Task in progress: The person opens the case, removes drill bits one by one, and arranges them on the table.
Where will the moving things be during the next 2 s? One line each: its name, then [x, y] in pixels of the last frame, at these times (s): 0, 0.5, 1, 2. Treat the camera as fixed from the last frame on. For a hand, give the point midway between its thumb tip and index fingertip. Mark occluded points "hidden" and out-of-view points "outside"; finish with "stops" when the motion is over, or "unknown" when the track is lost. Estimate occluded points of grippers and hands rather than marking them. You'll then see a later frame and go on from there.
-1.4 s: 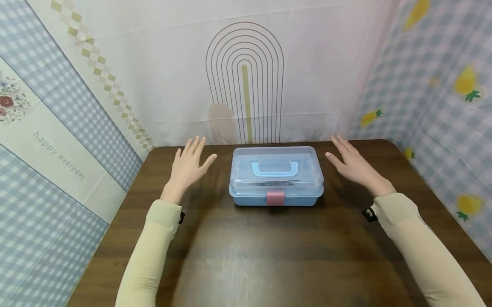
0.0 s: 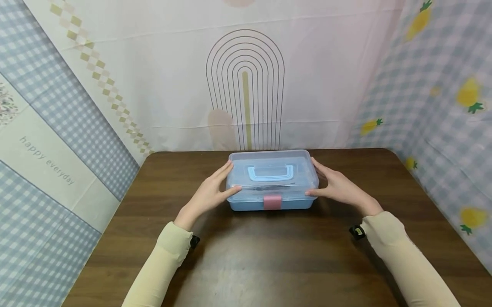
right hand: [310, 174] [310, 174] [321, 181] [298, 210]

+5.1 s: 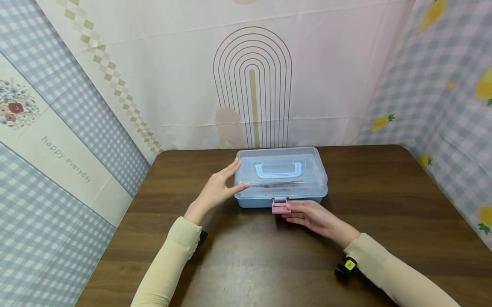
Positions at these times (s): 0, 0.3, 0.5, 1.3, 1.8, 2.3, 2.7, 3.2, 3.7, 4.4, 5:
left hand: [246, 173] [246, 173] [246, 173] [247, 174] [248, 179] [248, 179] [248, 174] [247, 161] [246, 150] [246, 131] [244, 122]
right hand: [284, 205] [286, 209] [285, 210] [284, 213] [284, 214] [284, 215] [284, 216] [284, 222] stops

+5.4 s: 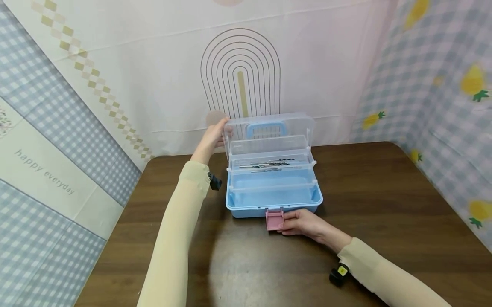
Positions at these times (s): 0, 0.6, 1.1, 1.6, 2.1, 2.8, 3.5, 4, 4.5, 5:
left hand: [231, 122] [227, 124] [231, 132] [233, 135] [234, 137] [235, 141] [237, 148] [235, 148] [218, 142] [218, 138]
right hand: [279, 225] [278, 225] [279, 225] [280, 226] [279, 228] [279, 227] [280, 229] [283, 227] [307, 212] [324, 180]

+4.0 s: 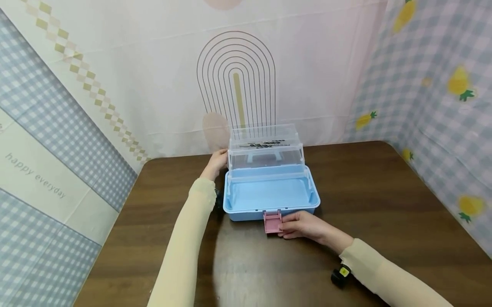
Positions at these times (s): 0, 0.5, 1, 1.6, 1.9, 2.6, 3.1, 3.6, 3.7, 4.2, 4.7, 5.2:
left hand: [231, 149] [215, 143] [214, 139] [226, 165] [232, 179] [236, 188] [235, 178] [235, 155] [236, 151] [245, 145] [248, 139] [249, 142]
right hand: [280, 226] [303, 211] [319, 178] [311, 175] [305, 180] unknown

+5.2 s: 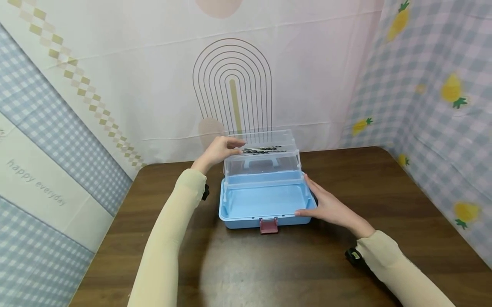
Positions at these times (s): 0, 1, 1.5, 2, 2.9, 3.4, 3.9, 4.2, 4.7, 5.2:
black and silver drill bit: hidden [256, 152] [255, 148] [247, 140] [209, 139] [208, 150] [208, 160] [207, 167] [207, 174] [203, 175]
left hand: [246, 148] [248, 153] [247, 146] [239, 139] [202, 139] [201, 149] [201, 160] [200, 166] [200, 173] [197, 175]

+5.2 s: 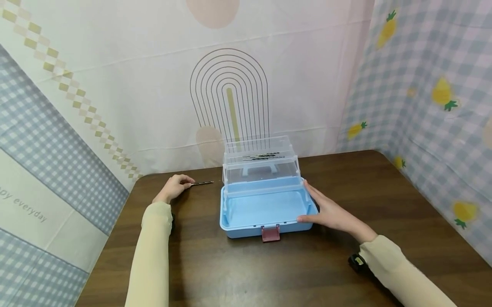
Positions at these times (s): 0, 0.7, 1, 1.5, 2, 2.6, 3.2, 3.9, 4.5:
left hand: [195, 183] [193, 184] [193, 184] [191, 185] [188, 186] [188, 181] [200, 162] [224, 146] [241, 146]

